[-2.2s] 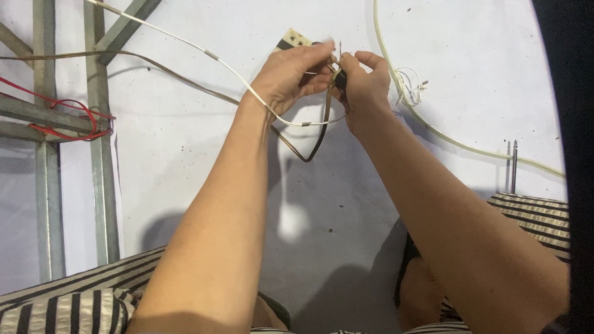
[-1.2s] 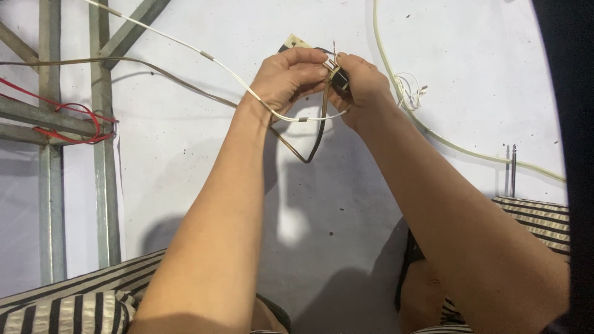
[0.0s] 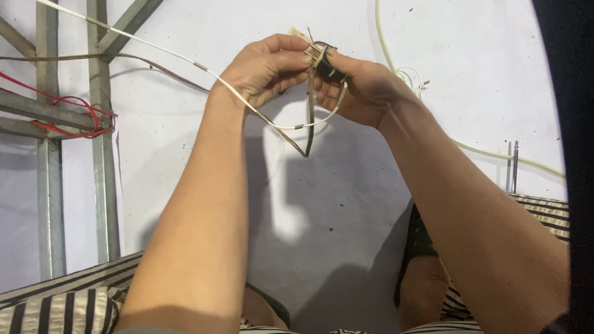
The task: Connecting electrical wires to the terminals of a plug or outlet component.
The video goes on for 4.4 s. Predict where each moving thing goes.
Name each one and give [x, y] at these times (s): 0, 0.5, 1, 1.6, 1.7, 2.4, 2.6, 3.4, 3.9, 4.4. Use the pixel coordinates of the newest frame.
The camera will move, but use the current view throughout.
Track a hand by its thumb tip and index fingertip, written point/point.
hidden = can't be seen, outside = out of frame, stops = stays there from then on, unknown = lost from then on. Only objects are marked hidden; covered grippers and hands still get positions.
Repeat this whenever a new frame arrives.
black taped plug with white cord: [330, 67] [326, 77] [328, 85] [332, 85] [331, 85] [325, 85] [326, 84] [320, 85] [321, 84] [319, 77]
left hand: [310, 60]/[306, 49] [303, 76]/[296, 58] [308, 78]/[306, 60] [312, 78]/[305, 66] [311, 78]/[304, 63] [313, 69]/[305, 61] [310, 71]/[304, 59] [315, 67]/[303, 63] [312, 70]/[297, 60] [305, 59]/[298, 52]
right hand: [325, 52]/[308, 60] [315, 64]/[303, 72] [309, 63]/[307, 72] [312, 70]/[311, 73] [313, 70]/[313, 73] [325, 56]/[311, 75] [326, 59]/[312, 77] [319, 59]/[306, 77] [322, 60]/[313, 70] [317, 60]/[305, 75]

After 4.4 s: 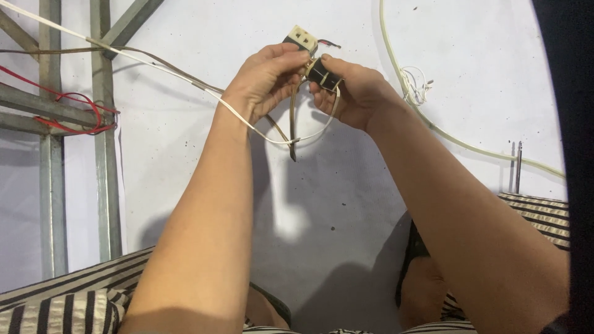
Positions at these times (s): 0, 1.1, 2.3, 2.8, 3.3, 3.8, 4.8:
black taped plug with white cord: [323, 75] [357, 60] [354, 68] [344, 73] [338, 75] [335, 70] [340, 62]
brown electrical cable: [210, 87] [210, 90] [223, 67] [221, 86] [224, 86] stops
left hand: [309, 57]/[302, 50] [322, 79]/[330, 88] [317, 108]/[318, 98] [325, 68]/[323, 73] [321, 46]/[319, 54] [328, 54]/[322, 61] [326, 51]/[325, 51]
right hand: [321, 58]/[309, 73] [364, 57]/[351, 50] [349, 47]/[360, 62] [336, 50]/[335, 58] [327, 49]/[323, 51] [339, 42]/[335, 58] [346, 47]/[331, 50]

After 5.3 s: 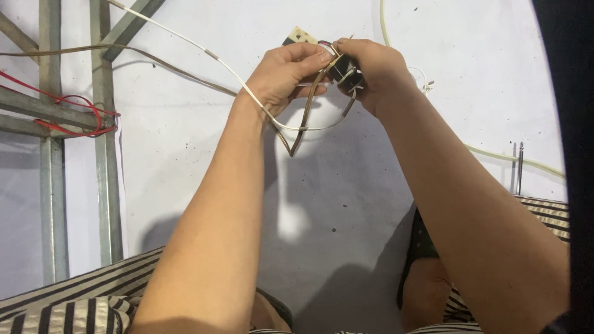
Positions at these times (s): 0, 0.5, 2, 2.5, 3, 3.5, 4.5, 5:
brown electrical cable: [223, 89] [213, 94] [223, 111] [230, 116] [228, 113] [229, 114] [233, 112] [234, 110]
left hand: [330, 56]/[330, 58] [334, 60]/[338, 59] [339, 56]/[330, 63] [338, 47]/[333, 59] [338, 43]/[335, 50] [337, 43]/[334, 47] [333, 46]/[328, 50] [335, 55]/[332, 57]
right hand: [338, 47]/[334, 51] [354, 38]/[353, 42] [357, 35]/[354, 38] [364, 33]/[357, 32] [368, 24]/[368, 28] [367, 17]/[360, 19] [346, 42]/[348, 27] [332, 51]/[336, 61]

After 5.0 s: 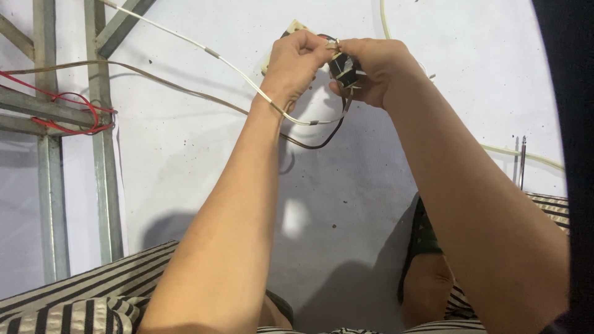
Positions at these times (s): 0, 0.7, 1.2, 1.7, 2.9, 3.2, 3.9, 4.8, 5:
black taped plug with white cord: [343, 68] [343, 64] [341, 67] [337, 67] [336, 71] [334, 74] stops
brown electrical cable: [230, 106] [213, 100] [215, 100] [214, 100] [218, 101] [218, 101] [215, 103] [226, 105] [224, 104]
left hand: [333, 49]/[329, 50] [325, 38]/[313, 44] [330, 46]/[322, 57] [322, 45]/[322, 52] [326, 42]/[326, 46] [325, 46]/[324, 51] [328, 58]/[311, 70] [319, 55]/[322, 62] [323, 52]/[325, 60]
right hand: [330, 45]/[334, 55] [335, 36]/[337, 51] [339, 38]/[333, 51] [337, 39]/[330, 53] [337, 42]/[326, 61] [338, 48]/[334, 61] [332, 50]/[333, 64] [329, 61]/[327, 64] [331, 56]/[331, 59]

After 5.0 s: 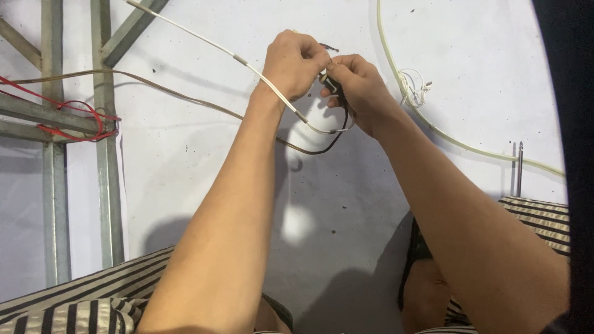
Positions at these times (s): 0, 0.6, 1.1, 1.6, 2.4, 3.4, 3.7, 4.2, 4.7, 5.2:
brown electrical cable: [226, 111] [219, 112] [202, 108] [217, 109] [219, 109] [223, 109] [223, 109] [222, 107] stops
left hand: [322, 61]/[324, 69] [323, 61]/[317, 68] [311, 61]/[302, 65] [319, 71]/[313, 76] [324, 73]/[320, 80] [323, 69]/[325, 72] [320, 72]/[325, 72] [324, 78]/[323, 83] [321, 76]/[326, 78] [317, 77]/[323, 80]
right hand: [329, 65]/[329, 68] [331, 61]/[322, 60] [324, 65]/[313, 61] [325, 59]/[322, 69] [329, 67]/[325, 73] [322, 60]/[318, 68] [324, 62]/[318, 71] [328, 72]/[325, 75] [327, 72]/[321, 77] [328, 66]/[318, 79]

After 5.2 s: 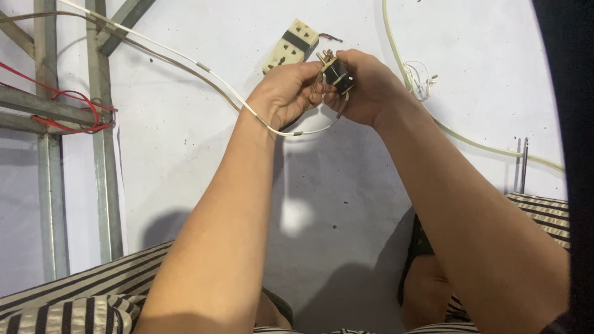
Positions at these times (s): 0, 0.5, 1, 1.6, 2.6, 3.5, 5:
black taped plug with white cord: [337, 75] [341, 74] [340, 79] [341, 87] [344, 84] stops
left hand: [321, 70]/[328, 72] [323, 71]/[324, 73] [321, 75]/[321, 80] [323, 65]/[319, 65] [326, 78]/[329, 80] [316, 76]/[340, 48] [321, 76]/[331, 58]
right hand: [334, 57]/[324, 71] [335, 59]/[325, 68] [334, 62]/[334, 72] [329, 72]/[336, 79] [337, 67]/[339, 76] [336, 56]/[328, 61] [330, 59]/[323, 69]

